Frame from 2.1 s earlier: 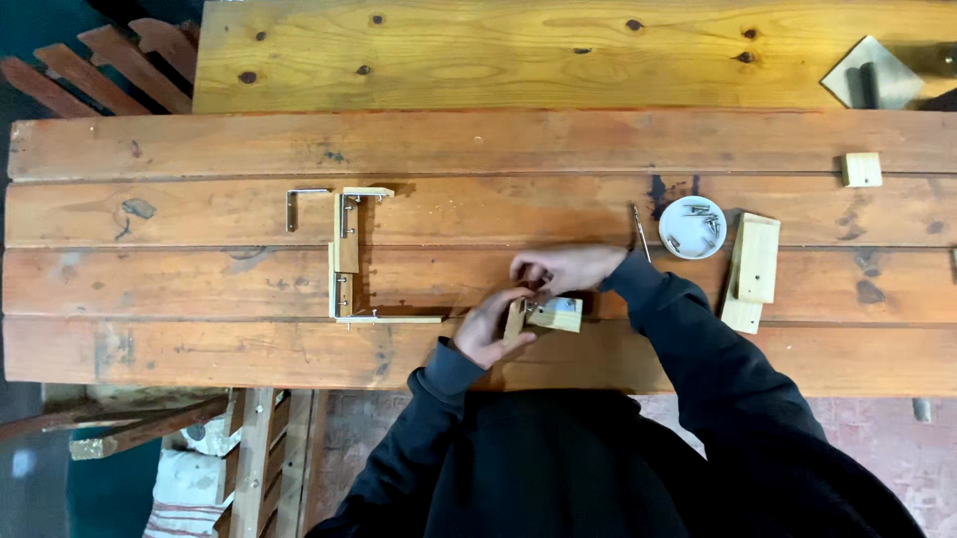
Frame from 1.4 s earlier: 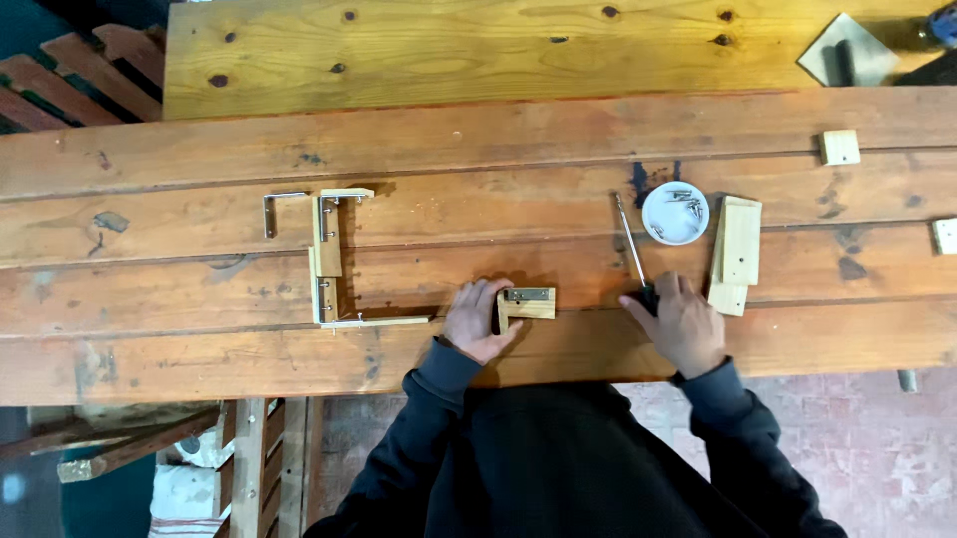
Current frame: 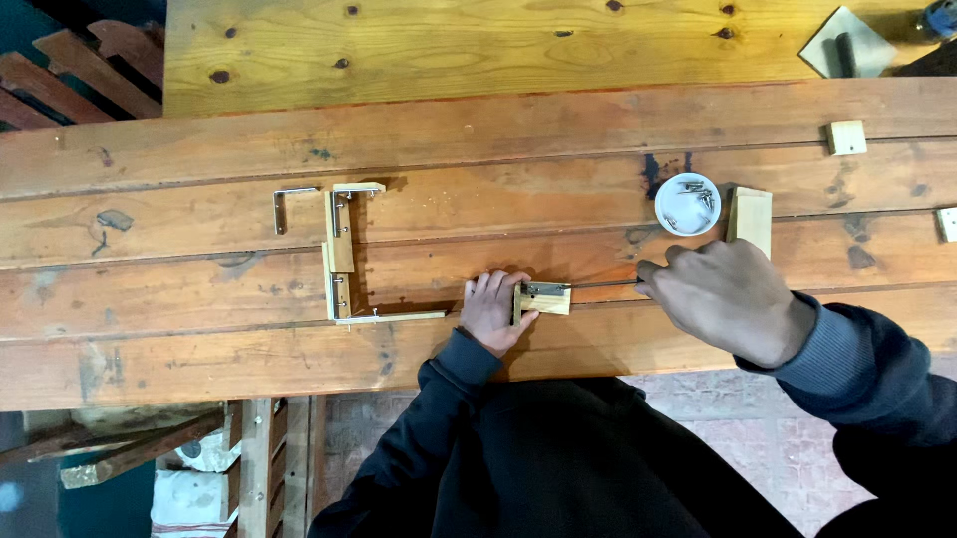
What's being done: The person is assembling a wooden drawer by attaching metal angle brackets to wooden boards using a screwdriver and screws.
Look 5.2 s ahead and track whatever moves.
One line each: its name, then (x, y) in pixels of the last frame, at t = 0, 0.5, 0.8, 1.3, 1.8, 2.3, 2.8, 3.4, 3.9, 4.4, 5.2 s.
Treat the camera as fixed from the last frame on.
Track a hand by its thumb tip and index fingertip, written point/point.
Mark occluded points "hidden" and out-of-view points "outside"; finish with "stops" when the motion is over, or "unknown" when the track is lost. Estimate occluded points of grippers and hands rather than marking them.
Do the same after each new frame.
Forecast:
screwdriver with black and green handle: (631, 282) (615, 287) (592, 287) (599, 285) (601, 281) (602, 282) (603, 277) (613, 281) (620, 281) (635, 283) (612, 290)
right hand: (652, 286)/(667, 283) (660, 289)/(656, 309) (622, 295)/(625, 306) (652, 267)/(643, 272) (640, 278)/(643, 276) (643, 282)/(637, 282) (596, 279)/(599, 228) (600, 297)/(623, 245) (619, 278)/(642, 217) (653, 276)/(637, 244) (619, 302)/(622, 282)

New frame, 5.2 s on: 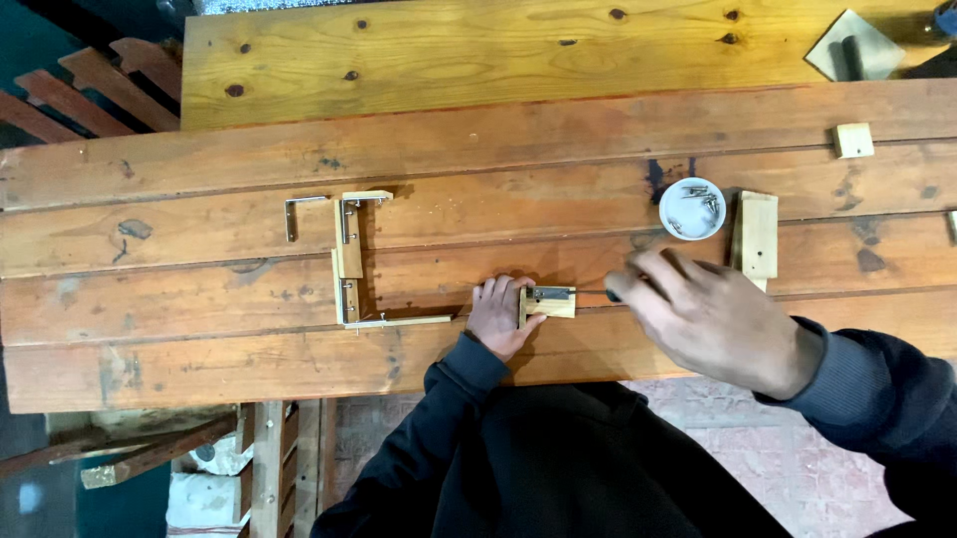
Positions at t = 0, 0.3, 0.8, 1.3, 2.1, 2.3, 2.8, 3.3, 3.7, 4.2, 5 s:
screwdriver with black and green handle: (613, 293) (612, 292) (582, 292) (558, 291) (548, 295) (553, 296) (553, 294) (556, 292) (558, 295) (562, 294) (589, 288)
right hand: (621, 305)/(624, 285) (621, 293)/(626, 274) (590, 294)/(595, 279) (573, 305)/(565, 289) (551, 325)/(545, 279) (564, 329)/(559, 302) (570, 322)/(563, 293) (573, 326)/(556, 287) (560, 331)/(558, 296) (552, 321)/(546, 291) (629, 299)/(611, 282)

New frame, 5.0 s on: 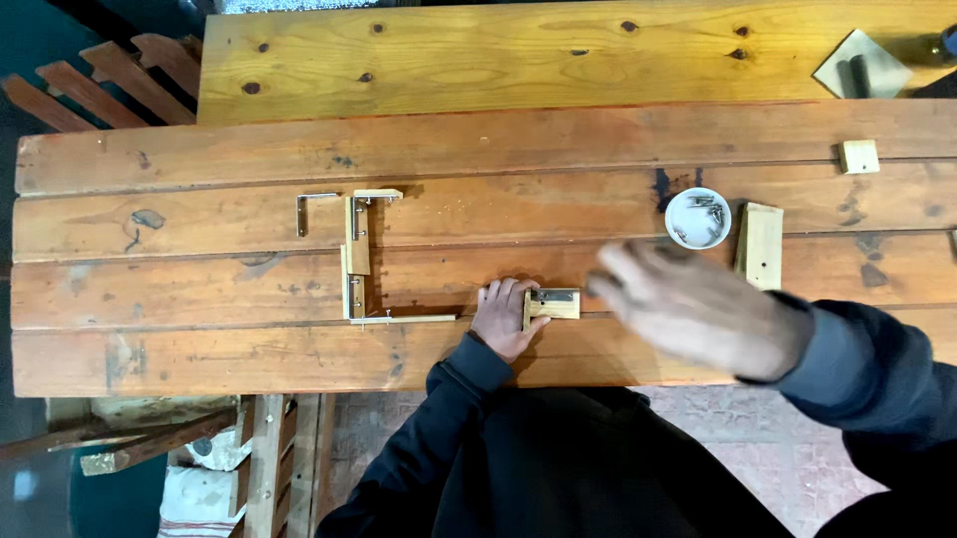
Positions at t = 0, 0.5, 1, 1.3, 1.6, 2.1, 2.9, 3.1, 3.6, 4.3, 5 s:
screwdriver with black and green handle: (595, 288) (607, 259) (584, 260) stops
right hand: (633, 303)/(616, 285) (625, 288)/(633, 270) (571, 293)/(585, 291) (576, 291)/(581, 289) (569, 294)/(587, 288) (566, 296)/(565, 293) (552, 297)/(556, 292) (552, 295)/(555, 291) (553, 295)/(549, 280) (570, 286)/(568, 281) (690, 227)/(694, 220)

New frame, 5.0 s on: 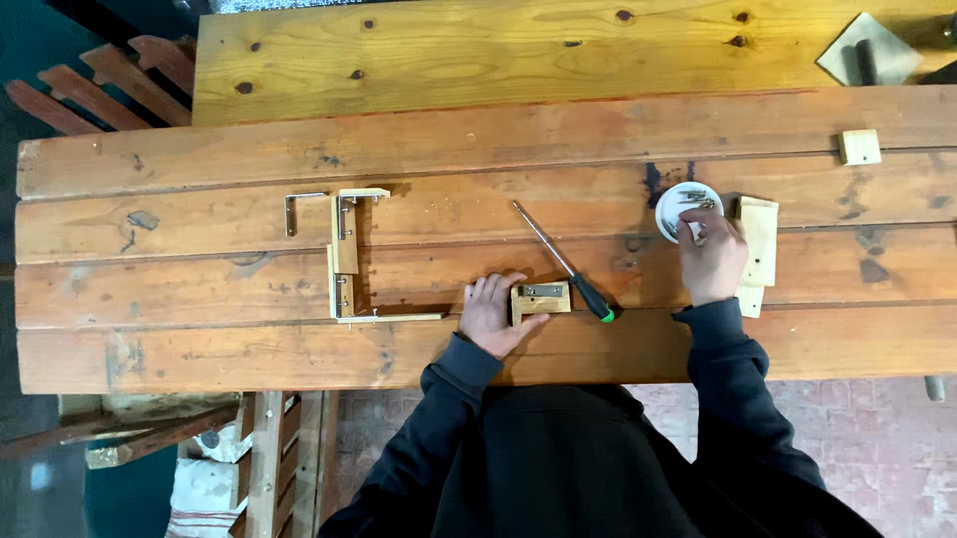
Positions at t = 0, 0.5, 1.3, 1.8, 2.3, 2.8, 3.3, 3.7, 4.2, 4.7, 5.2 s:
screwdriver with black and green handle: (564, 263) (567, 266) (645, 282) (566, 310) (548, 305) (531, 297) (529, 300) (527, 303) (526, 305) (529, 313) (533, 320)
light wooden board with hole: (546, 300) (546, 300) (569, 303) (556, 305) (556, 305) hidden hidden hidden hidden (568, 284) (569, 286)
small wooden board: (516, 306) (500, 304) (536, 315) (541, 316) (542, 314) (544, 315) (536, 323) (537, 323) (538, 322) (538, 318) (548, 312)
left hand: (546, 319)/(523, 277) (497, 292)/(503, 276) (524, 308)/(516, 292) (537, 302)/(535, 295) (538, 300)/(533, 300) (539, 302)/(533, 301) (537, 302)/(535, 300) (544, 303)/(538, 303) (536, 302)/(531, 304) stops
right hand: (680, 224)/(684, 217) (576, 296)/(601, 278) (662, 290)/(692, 283) (585, 318)/(611, 304) (576, 311)/(605, 316) (557, 308)/(577, 316) (559, 310)/(552, 313) (560, 314)/(560, 326) (543, 359)/(552, 311) (532, 356)/(520, 344) (541, 342)/(536, 325)

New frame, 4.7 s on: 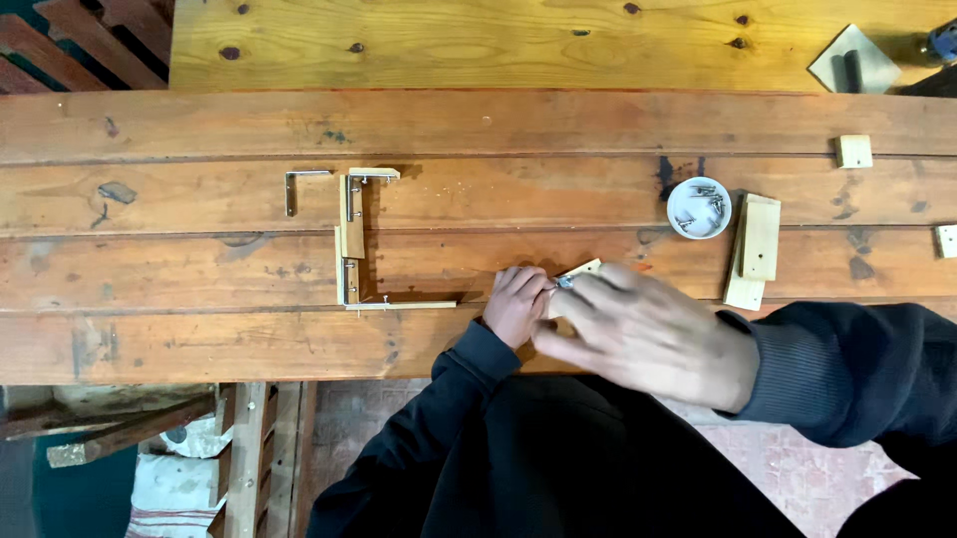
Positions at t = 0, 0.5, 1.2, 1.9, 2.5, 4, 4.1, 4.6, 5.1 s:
screwdriver with black and green handle: (575, 298) (580, 305) (582, 294) (583, 288) (619, 273) (587, 267) stops
small metal screw: hidden hidden hidden hidden hidden (596, 311) (600, 312) (704, 231) hidden
left hand: (550, 291)/(548, 290) (547, 294)/(547, 289) (545, 291)/(542, 293) (546, 287)/(542, 289) (551, 291)/(549, 281) (598, 308)/(601, 304) (602, 310)/(605, 305) (562, 290)/(558, 284) (537, 297)/(535, 282)
right hand: (572, 342)/(560, 330) (582, 329)/(576, 311) (568, 337)/(572, 295) (602, 318)/(570, 286) (621, 282)/(631, 269) (606, 311)/(607, 300) (612, 312)/(609, 302) (703, 235)/(709, 232) (661, 251)/(673, 266)

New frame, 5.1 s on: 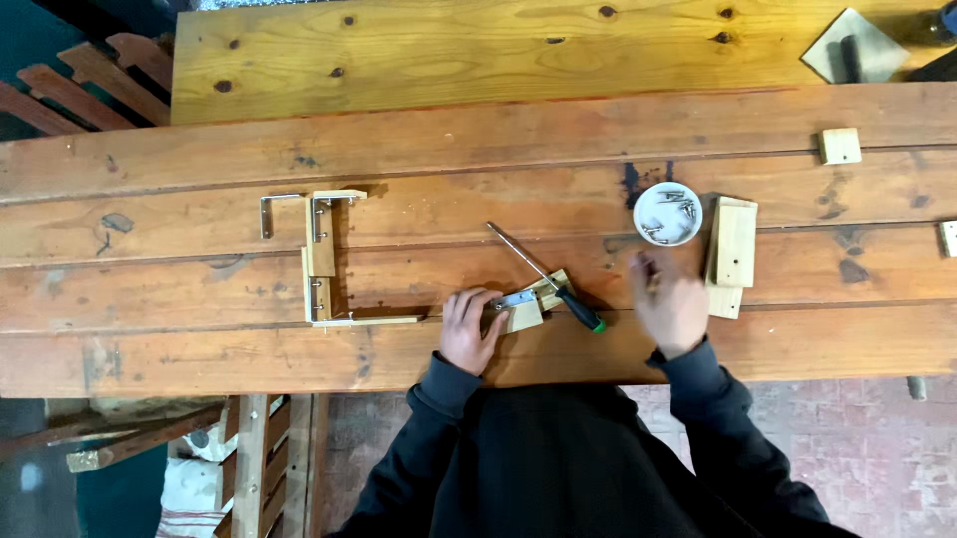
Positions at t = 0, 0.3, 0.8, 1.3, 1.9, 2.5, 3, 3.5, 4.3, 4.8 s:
screwdriver with black and green handle: (547, 278) (548, 280) (574, 293) (493, 318) (474, 322) (442, 319) (451, 323) (461, 327) (448, 323) (438, 326)
right hand: (628, 259)/(642, 275) (574, 316)/(589, 298) (610, 306)/(628, 295) (522, 323)/(549, 322) (504, 326)/(523, 327) (485, 312)/(499, 338) (460, 330)/(455, 315) (467, 359)/(469, 320) (460, 360)/(455, 342) (425, 371)/(456, 327)

